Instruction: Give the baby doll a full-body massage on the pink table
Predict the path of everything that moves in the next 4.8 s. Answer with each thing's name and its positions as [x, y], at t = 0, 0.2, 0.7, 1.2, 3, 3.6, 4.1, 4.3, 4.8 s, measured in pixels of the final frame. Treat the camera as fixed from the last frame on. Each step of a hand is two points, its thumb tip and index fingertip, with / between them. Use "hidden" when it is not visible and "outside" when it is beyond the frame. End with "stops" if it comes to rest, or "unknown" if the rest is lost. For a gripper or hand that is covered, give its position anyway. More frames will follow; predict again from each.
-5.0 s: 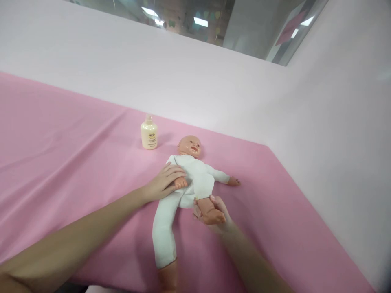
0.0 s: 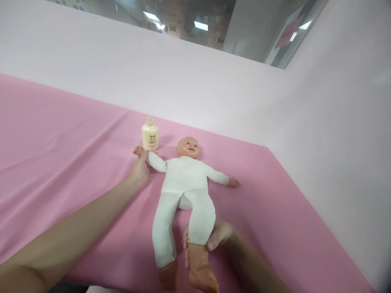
left hand: [147, 149]/[152, 150] [159, 154]/[157, 149] [178, 180]/[186, 173] [178, 180]/[185, 173] [147, 152]/[150, 153] [172, 168]/[173, 160] [179, 183]/[185, 171] [179, 182]/[184, 170] [147, 150]/[151, 149]

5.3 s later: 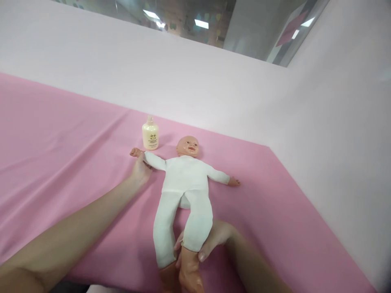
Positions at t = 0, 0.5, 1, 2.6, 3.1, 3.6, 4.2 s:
left hand: [143, 152]/[148, 152] [143, 151]/[148, 152] [148, 150]/[151, 145] [156, 152]/[156, 147] [146, 150]/[147, 150] unknown
right hand: [202, 265]/[175, 254] [202, 266]/[180, 262] [210, 224]/[190, 236] [201, 238]/[189, 240] [202, 254]/[188, 252] [207, 196]/[201, 206] [234, 181]/[227, 177]

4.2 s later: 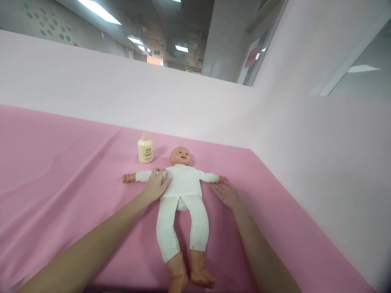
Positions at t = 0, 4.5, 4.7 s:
left hand: [168, 178]/[166, 170] [156, 198]/[164, 213] [168, 182]/[174, 198]
right hand: [222, 182]/[216, 179] [204, 180]/[208, 170] [200, 183]/[200, 173]

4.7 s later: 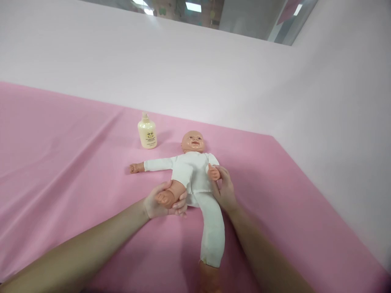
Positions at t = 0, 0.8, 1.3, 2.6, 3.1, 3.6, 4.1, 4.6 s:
left hand: [171, 177]/[179, 197] [176, 183]/[184, 201] [134, 258]/[162, 264] [149, 270]/[169, 276] [167, 179]/[174, 196] [175, 179]/[180, 194] [171, 185]/[180, 201] [145, 259]/[174, 261]
right hand: [213, 178]/[213, 165] [208, 180]/[201, 170] [234, 166]/[240, 161] [238, 166]/[240, 163] [212, 176]/[215, 165] [207, 180]/[203, 170] [208, 178]/[208, 167] [234, 165]/[235, 163]

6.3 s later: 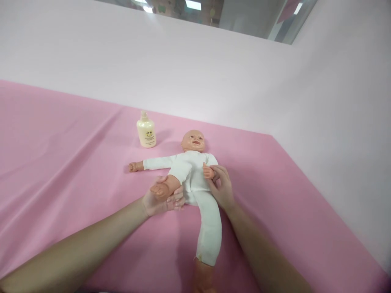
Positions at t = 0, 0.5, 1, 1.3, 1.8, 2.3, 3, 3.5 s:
left hand: [167, 176]/[172, 193] [173, 178]/[177, 193] [172, 183]/[179, 199] [161, 197]/[172, 215] [151, 260]/[173, 264] [150, 261]/[170, 260] [169, 186]/[177, 202] [172, 179]/[179, 194]
right hand: [209, 177]/[209, 167] [208, 179]/[202, 169] [210, 175]/[211, 166] [227, 165]/[232, 160] unknown

